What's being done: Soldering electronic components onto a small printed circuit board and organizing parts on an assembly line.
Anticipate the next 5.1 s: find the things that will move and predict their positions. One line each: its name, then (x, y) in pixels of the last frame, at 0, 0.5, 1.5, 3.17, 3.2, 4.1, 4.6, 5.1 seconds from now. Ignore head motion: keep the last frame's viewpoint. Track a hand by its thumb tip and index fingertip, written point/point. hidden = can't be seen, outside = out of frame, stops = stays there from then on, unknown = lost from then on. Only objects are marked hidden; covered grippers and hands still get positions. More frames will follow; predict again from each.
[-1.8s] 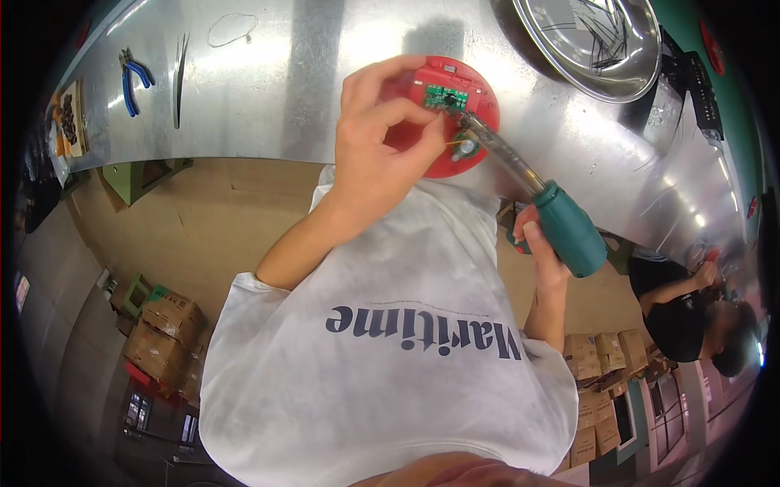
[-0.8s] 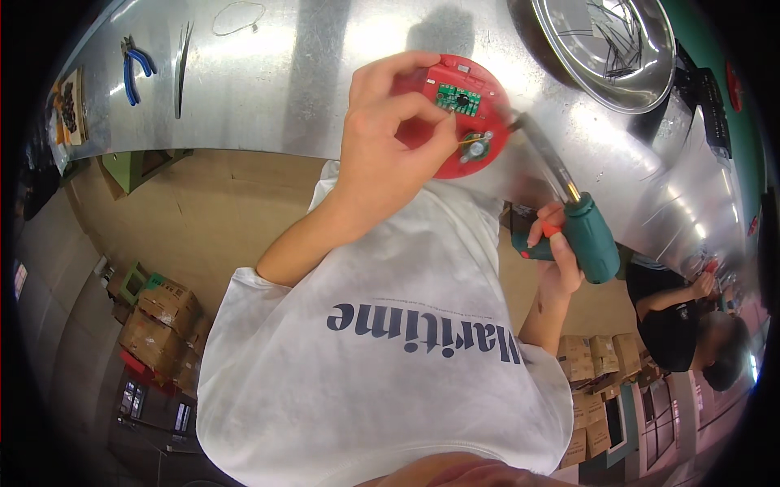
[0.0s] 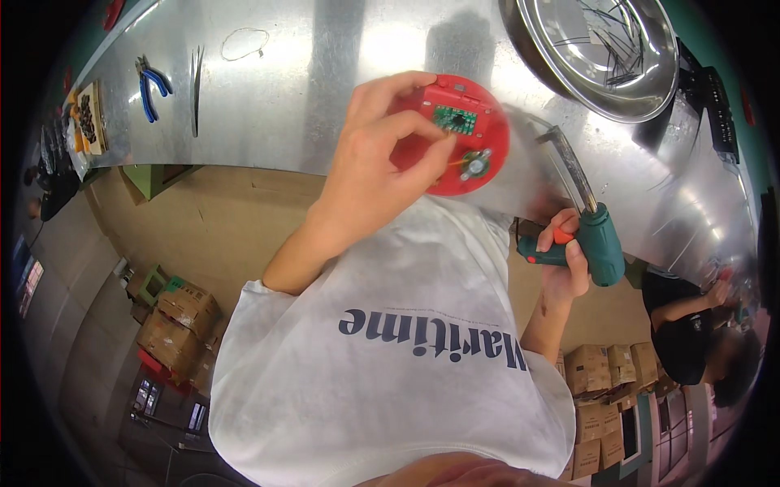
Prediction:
green soldering gun: (596, 237) (598, 240) (602, 242) (602, 214) (604, 208) (547, 176) (542, 177) (540, 174)
red disc with circuit board: (451, 134) outside hidden hidden hidden hidden hidden hidden
red disc with circuit board: hidden hidden hidden (416, 125) (421, 134) (429, 140) (435, 134) (435, 134)
left hand: (434, 139)/(432, 135) outside (550, 34)/(561, 30) (400, 82)/(429, 39) (416, 120)/(451, 84) (429, 186)/(444, 180) (439, 198)/(449, 190) (446, 202)/(457, 188)
right hand: (570, 247)/(566, 222) (576, 244)/(570, 224) (585, 244)/(575, 223) (536, 208)/(570, 183) (533, 207)/(568, 181) (476, 188)/(498, 163) (467, 195)/(490, 165) (468, 196)/(491, 163)

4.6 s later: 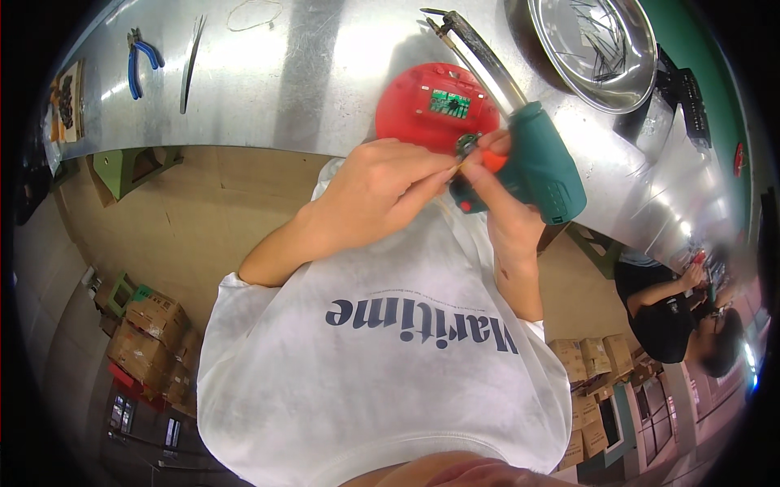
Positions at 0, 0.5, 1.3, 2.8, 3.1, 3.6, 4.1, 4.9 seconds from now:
green soldering gun: (540, 156) (539, 153) (541, 151) (556, 228) (582, 222) (582, 215) (581, 213) (580, 220)
left hand: (440, 177)/(451, 169) (446, 181)/(457, 168) (446, 175)/(452, 164) (439, 124)/(437, 121) (440, 125)/(438, 124) (432, 123)/(424, 123) (419, 119)/(442, 71) unknown
right hand: (468, 174)/(492, 144) (470, 174)/(493, 142) (481, 162)/(497, 137) (513, 229)/(524, 216) (552, 234)/(546, 210) (556, 221)/(550, 203) (558, 216)/(553, 202) (565, 217)/(555, 204)

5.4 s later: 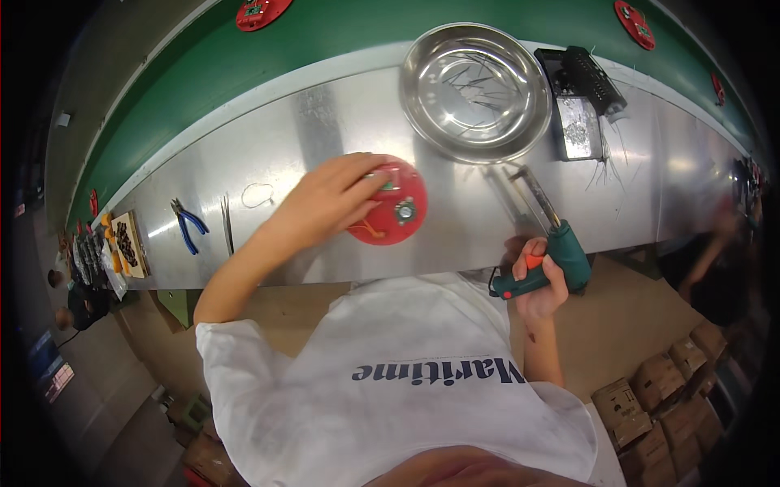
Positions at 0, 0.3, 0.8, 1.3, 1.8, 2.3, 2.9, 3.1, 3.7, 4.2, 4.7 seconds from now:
green soldering gun: (565, 252) (568, 251) (568, 249) (507, 222) (511, 220) (508, 219) (482, 218) (483, 216) (478, 211) (481, 210) (520, 242)
red disc with circuit board: (384, 200) (396, 210) (396, 210) (396, 210) (396, 210) (396, 210) (396, 210) (396, 210) (396, 210) (396, 210) (404, 221)
left hand: (367, 205)/(385, 175) (456, 146)/(456, 136) (466, 126)/(465, 119) (442, 264)/(438, 256) (415, 246)/(406, 244) (401, 218)/(400, 212) (420, 258)/(422, 252) (427, 263)/(429, 255) (424, 262)/(428, 255) (424, 259)/(424, 249) (407, 226)/(402, 224)
right hand: (548, 261)/(537, 249) (553, 258)/(538, 250) (554, 256)/(539, 248) (459, 255)/(470, 222) (461, 254)/(474, 220) (461, 249)/(472, 219) (437, 247)/(443, 221) (438, 243)/(444, 220) (442, 242)/(444, 216) (439, 243)/(445, 216) (492, 262)/(488, 242)

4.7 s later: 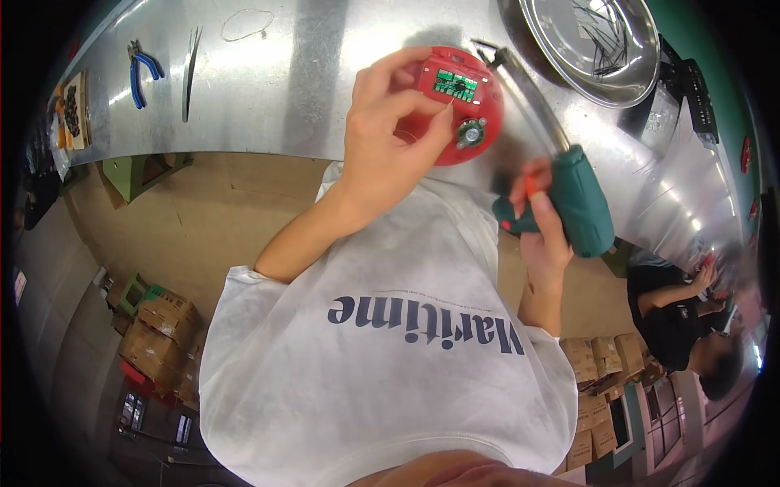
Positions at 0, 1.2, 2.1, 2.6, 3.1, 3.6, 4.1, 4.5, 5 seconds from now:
green soldering gun: (578, 195) (566, 222) (594, 214) (595, 216) (605, 216) (600, 227) (600, 223) stops
red disc with circuit board: hidden hidden hidden hidden hidden hidden (415, 23) (450, 61) (450, 61)
left hand: (444, 114)/(441, 109) (444, 106)/(440, 108) (439, 108)/(434, 109) (417, 98)/(432, 48) unknown
right hand: (537, 201)/(537, 176) (521, 224)/(529, 208) (575, 227)/(564, 197) (578, 224)/(568, 197) (590, 221)/(578, 202) (590, 235)/(575, 213) (586, 234)/(574, 207) (586, 230)/(574, 206) (589, 227)/(574, 204)

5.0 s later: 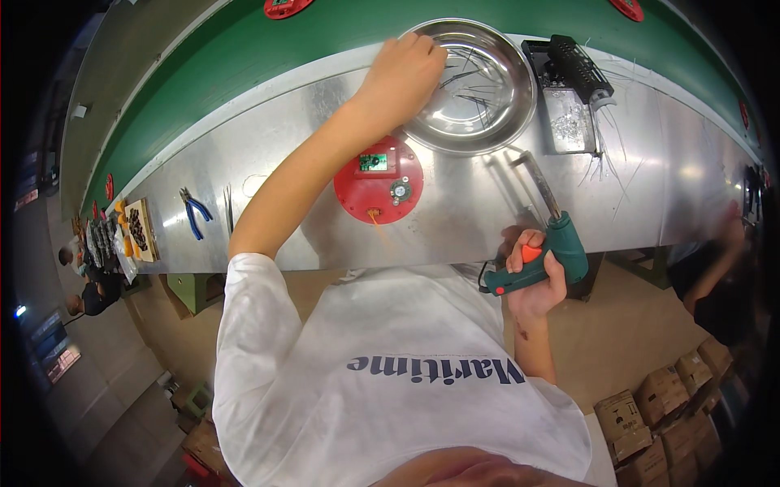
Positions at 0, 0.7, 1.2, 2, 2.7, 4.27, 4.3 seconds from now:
green soldering gun: (564, 243) (566, 244) (537, 212) (507, 198) (448, 201) (517, 244) (518, 244)
red disc with circuit board: (379, 179) (379, 179) (379, 179) (379, 179) (379, 179) (383, 205) (382, 205)
left hand: (436, 69)/(436, 64) (443, 109)/(442, 93) (438, 233)/(445, 224) (381, 229)/(387, 220) (400, 250)/(402, 242) (388, 212)/(385, 210) (387, 211)/(385, 210)
right hand: (552, 256)/(532, 242) (554, 255)/(534, 241) (481, 231)/(496, 201) (458, 229)/(473, 196) (410, 232)/(415, 203) (487, 257)/(485, 244) (489, 258)/(488, 243)

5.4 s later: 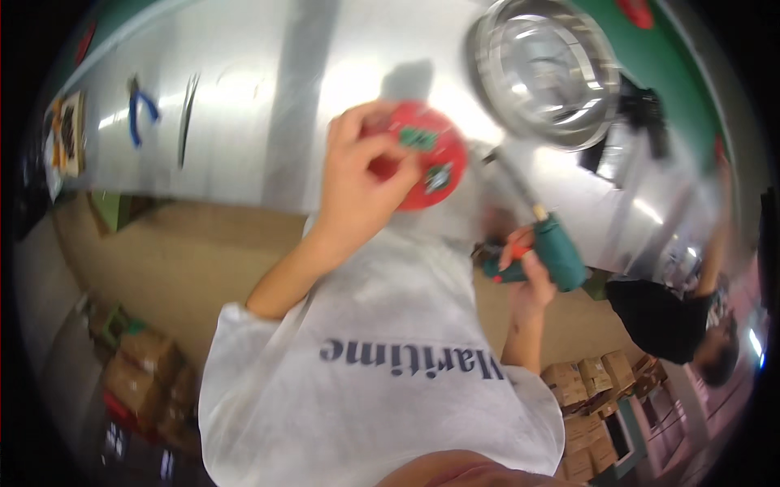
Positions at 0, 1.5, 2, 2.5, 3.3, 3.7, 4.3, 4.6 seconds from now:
green soldering gun: (555, 247) (542, 252) (557, 254) (553, 257) (544, 211) (547, 204) (556, 210) (534, 215)
red disc with circuit board: (414, 155) (412, 184) hidden hidden hidden hidden hidden hidden
red disc with circuit board: hidden hidden hidden hidden hidden hidden (139, 3) outside
left hand: (408, 158)/(402, 158) (365, 168)/(386, 120) outside (469, 83)/(474, 86) (453, 218)/(460, 207) (424, 205)/(429, 194) (137, 5)/(122, 22) outside
right hand: (527, 256)/(522, 238) (526, 255)/(517, 241) (543, 253)/(530, 239) (541, 257)/(527, 243) (485, 220)/(508, 193) (483, 209)/(511, 183) (499, 213)/(525, 191) (483, 216)/(507, 194)

